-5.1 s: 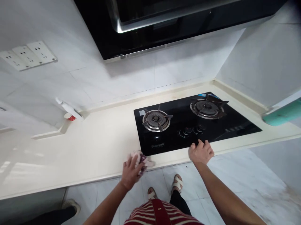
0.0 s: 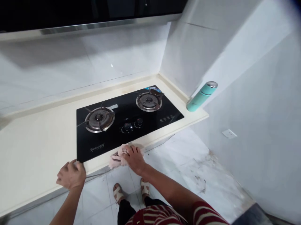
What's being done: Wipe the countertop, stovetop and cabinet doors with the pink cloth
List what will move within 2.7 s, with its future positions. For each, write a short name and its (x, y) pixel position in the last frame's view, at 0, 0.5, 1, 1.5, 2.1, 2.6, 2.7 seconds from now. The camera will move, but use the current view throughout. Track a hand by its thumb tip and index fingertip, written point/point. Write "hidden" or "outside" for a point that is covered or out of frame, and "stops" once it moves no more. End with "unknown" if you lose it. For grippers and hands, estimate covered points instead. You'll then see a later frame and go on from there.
pink cloth: (123, 156) (177, 126) (167, 133) (147, 139) (150, 136) (179, 127) (180, 126)
left hand: (78, 162)/(75, 161) (78, 160)/(74, 160) (95, 158)/(91, 150) (140, 146)/(143, 138) stops
right hand: (124, 156)/(122, 154) (181, 132)/(182, 125) (168, 137)/(170, 127) (144, 147)/(146, 137) (146, 142)/(150, 134) unknown

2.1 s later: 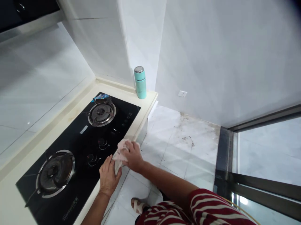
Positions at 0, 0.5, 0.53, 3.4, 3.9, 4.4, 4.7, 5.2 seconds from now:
pink cloth: (122, 152) (141, 123) (142, 122) (137, 173) (141, 175) (141, 187) (147, 175) (120, 171)
left hand: (118, 167)/(116, 159) (118, 167)/(116, 159) (118, 167)/(116, 159) (140, 176)/(138, 171) (145, 176)/(141, 172) (147, 188)/(139, 180) (153, 182)/(146, 173) (109, 192)/(100, 193)

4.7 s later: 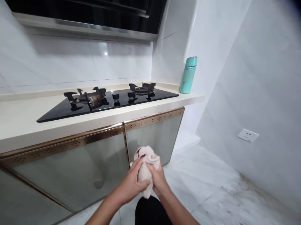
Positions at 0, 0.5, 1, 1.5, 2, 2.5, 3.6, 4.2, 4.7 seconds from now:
pink cloth: (147, 164) (122, 134) (175, 115) (144, 125) (173, 117) (175, 117) (119, 133) (105, 140) (93, 143)
left hand: (149, 179)/(147, 159) (103, 123)/(98, 114) (114, 134)/(112, 122) (121, 136)/(121, 125) (121, 137)/(121, 126) (121, 137)/(122, 126) (126, 145)/(127, 138) (101, 147)/(101, 139) (98, 146)/(98, 139)
right hand: (148, 162)/(150, 151) (118, 140)/(115, 133) (168, 120)/(172, 113) (143, 131)/(144, 124) (169, 117)/(175, 112) (168, 119)/(173, 113) (128, 134)/(125, 127) (135, 154)/(134, 151) (118, 137)/(116, 128)

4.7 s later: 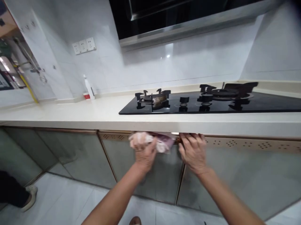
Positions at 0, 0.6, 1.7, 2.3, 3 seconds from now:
pink cloth: (151, 141) (108, 140) (122, 164) (139, 150) (136, 145)
left hand: (154, 146)/(156, 139) (111, 142)/(108, 135) (123, 167)/(118, 160) (142, 155)/(141, 149) (136, 153)/(135, 145)
right hand: (178, 145)/(179, 135) (181, 146)/(184, 137) (184, 147)/(186, 139) (187, 164)/(187, 155) (185, 170)/(184, 161)

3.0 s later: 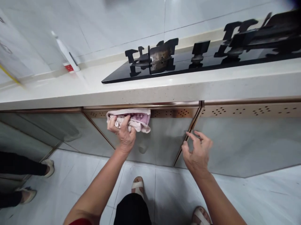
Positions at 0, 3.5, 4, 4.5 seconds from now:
pink cloth: (130, 120) (188, 154) (186, 153) (210, 144)
left hand: (130, 129)/(129, 120) (104, 195)/(115, 202) (107, 173)/(107, 169) (163, 122)/(165, 109)
right hand: (185, 143)/(186, 133) (186, 141)/(189, 141) (186, 140)/(186, 141) (232, 134)/(221, 134)

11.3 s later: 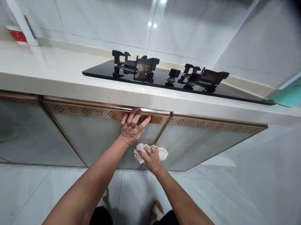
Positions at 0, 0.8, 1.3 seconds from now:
pink cloth: (150, 153) (160, 126) (233, 129)
left hand: (142, 127)/(149, 119) (139, 125)/(142, 116) (138, 121)/(144, 114)
right hand: (142, 155)/(139, 152) (149, 129)/(145, 120) (232, 129)/(241, 123)

